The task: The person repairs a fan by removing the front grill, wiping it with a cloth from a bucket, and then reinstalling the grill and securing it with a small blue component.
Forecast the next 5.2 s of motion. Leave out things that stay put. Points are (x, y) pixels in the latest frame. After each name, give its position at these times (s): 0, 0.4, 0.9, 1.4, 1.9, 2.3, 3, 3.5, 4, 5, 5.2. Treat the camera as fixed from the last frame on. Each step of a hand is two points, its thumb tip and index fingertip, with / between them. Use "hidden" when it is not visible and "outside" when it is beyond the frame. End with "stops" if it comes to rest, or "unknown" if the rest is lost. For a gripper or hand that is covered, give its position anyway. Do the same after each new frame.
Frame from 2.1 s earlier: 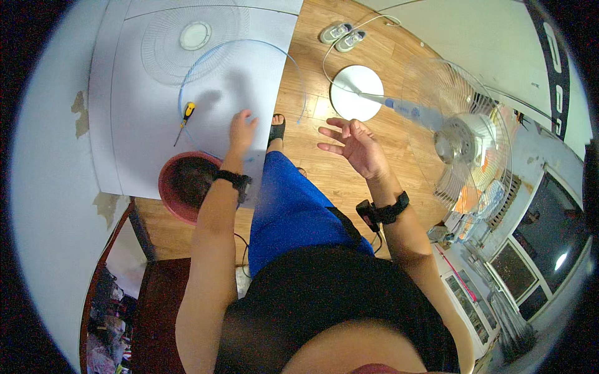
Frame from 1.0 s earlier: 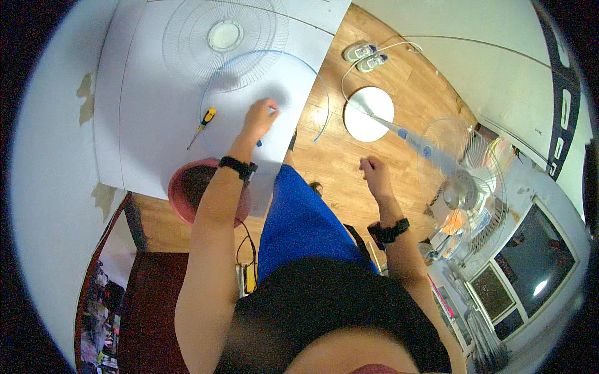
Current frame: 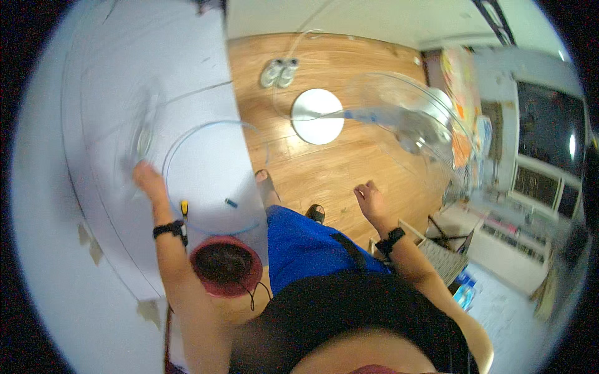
white wire front fan grill: (143, 137) (163, 151) (368, 170) (412, 160) (416, 154) (425, 153) (431, 150) (429, 154) (429, 150) (412, 136) (406, 126)
left hand: (149, 167)/(142, 161) (117, 143)/(104, 149) (417, 186)/(418, 177) (458, 173)/(460, 168) (462, 164)/(465, 159) (461, 161)/(469, 155) (466, 157)/(473, 151) (472, 154)/(474, 146) (473, 152)/(475, 143) (426, 62)/(425, 63) (358, 42)/(368, 43)
right hand: (358, 192)/(358, 192) (386, 207)/(387, 208) (454, 187)/(453, 185) (470, 178)/(470, 174) (483, 159)/(480, 154) (502, 151)/(500, 145) (477, 146)/(475, 141) (481, 145)/(479, 140) (476, 141)/(475, 137) (472, 166)/(454, 168) (474, 167)/(459, 174)

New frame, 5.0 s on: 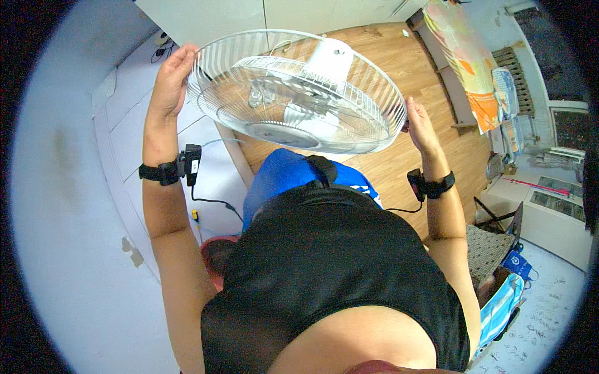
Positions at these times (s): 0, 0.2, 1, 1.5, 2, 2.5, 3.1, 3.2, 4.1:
white wire front fan grill: (296, 96) (295, 91) (306, 118) (311, 107) (316, 111) (312, 111) (308, 114) (308, 113) (297, 131)
left hand: (191, 54)/(201, 51) (180, 69)/(191, 62) (299, 104)/(294, 101) (263, 69)/(256, 75) (266, 74)/(258, 80) (269, 73)/(260, 78) (262, 73)/(255, 79) (263, 74)/(257, 80) (315, 102)/(313, 91)
right hand: (406, 96)/(387, 110) (413, 97)/(400, 116) (312, 105)/(339, 98) (390, 83)/(398, 100) (382, 62)/(392, 89) (356, 75)/(361, 86) (349, 89)/(352, 89) (347, 94)/(347, 92) (357, 85)/(355, 76)

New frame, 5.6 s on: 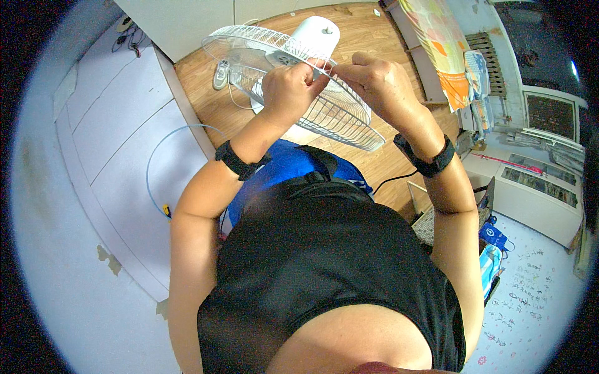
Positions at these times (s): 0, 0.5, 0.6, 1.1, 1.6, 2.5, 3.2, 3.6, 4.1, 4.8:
white wire front fan grill: (312, 114) (300, 128) (297, 129) (254, 139) (284, 101) (282, 96) (296, 100) (294, 94) (289, 96) (284, 91)
left hand: (329, 78)/(322, 70) (314, 88)/(310, 86) (312, 93)/(308, 92) (253, 99)/(240, 100) (255, 41)/(233, 55) (278, 13)/(251, 28) (245, 26)/(228, 45) (240, 17)/(228, 37) (242, 13)/(232, 31) (244, 10)/(229, 28)
right hand: (349, 79)/(339, 70) (335, 84)/(333, 73) (331, 82)/(330, 72) (330, 75)/(333, 72) (331, 77)/(331, 73) (338, 71)/(340, 66) (336, 69)/(335, 70) (335, 76)/(335, 78) (332, 79)/(334, 74) (331, 80)/(336, 75)

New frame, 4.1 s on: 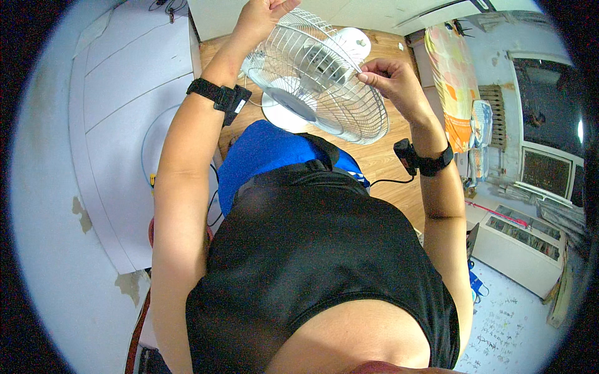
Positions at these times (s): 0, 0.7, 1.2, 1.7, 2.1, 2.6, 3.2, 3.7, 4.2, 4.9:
white wire front fan grill: (314, 84) (310, 78) (311, 81) (311, 77) (312, 75) (317, 79) (319, 76) (324, 76) (328, 77) (328, 82)
left hand: (295, 1)/(279, 15) outside/(278, 11) outside/(276, 10) outside (337, 79)/(337, 70) (343, 76)/(349, 67) (339, 74)/(340, 63) (342, 73)/(346, 68) stops
right hand: (358, 77)/(359, 75) (356, 77)/(360, 76) (358, 77)/(359, 76) (353, 67)/(354, 70) (352, 67)/(351, 69) (354, 65)/(354, 67) (347, 63)/(347, 65) (351, 61)/(348, 66) (350, 60)/(346, 65) (344, 69)/(345, 72)

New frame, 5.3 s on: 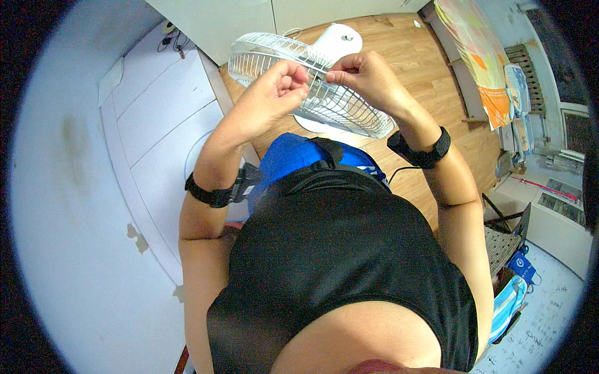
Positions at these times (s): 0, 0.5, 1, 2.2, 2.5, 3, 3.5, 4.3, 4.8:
white wire front fan grill: (312, 92) (310, 92) (312, 99) (313, 91) (313, 84) (323, 88) (323, 79) (318, 81) (324, 90)
left hand: (306, 91)/(307, 83) (291, 87)/(291, 94) (340, 84)/(334, 95) (356, 67)/(349, 76) (352, 65)/(345, 73) (356, 43)/(352, 51) (360, 41)/(355, 48) (360, 31)/(355, 38) (373, 27)/(369, 34)
right hand: (327, 78)/(330, 79) (329, 82)/(334, 81) (347, 93)/(345, 88) (365, 77)/(363, 82) (374, 66)/(366, 69) (384, 56)/(375, 61) (365, 52)/(361, 56) (362, 58)/(358, 52) (378, 82)/(377, 78)

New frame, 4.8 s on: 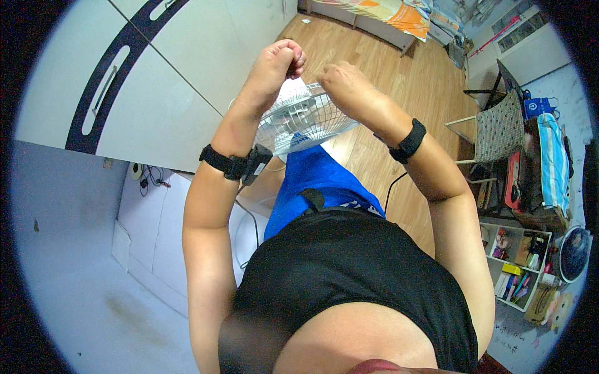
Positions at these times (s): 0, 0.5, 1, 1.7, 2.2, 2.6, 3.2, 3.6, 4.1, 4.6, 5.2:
white wire front fan grill: (301, 122) (313, 123) (302, 125) (298, 122) (299, 123) (299, 125) (297, 124) stops
left hand: (298, 56)/(300, 62) (306, 61)/(306, 68) (305, 53)/(307, 59) (289, 59)/(286, 54) (309, 84)/(306, 81) (313, 89)/(308, 88) (316, 82)/(309, 78) (320, 86)/(316, 77) (295, 59)/(302, 67) (287, 56)/(290, 68) (300, 53)/(303, 49)
right hand: (329, 87)/(326, 85) (327, 93)/(330, 91) (313, 82)/(311, 87) (317, 76)/(315, 83) (318, 78)/(319, 85) (318, 79)/(319, 87) (318, 82)/(319, 87) (316, 80)/(317, 84) (332, 90)/(331, 89) (334, 107)/(332, 104) (312, 87)/(311, 89)

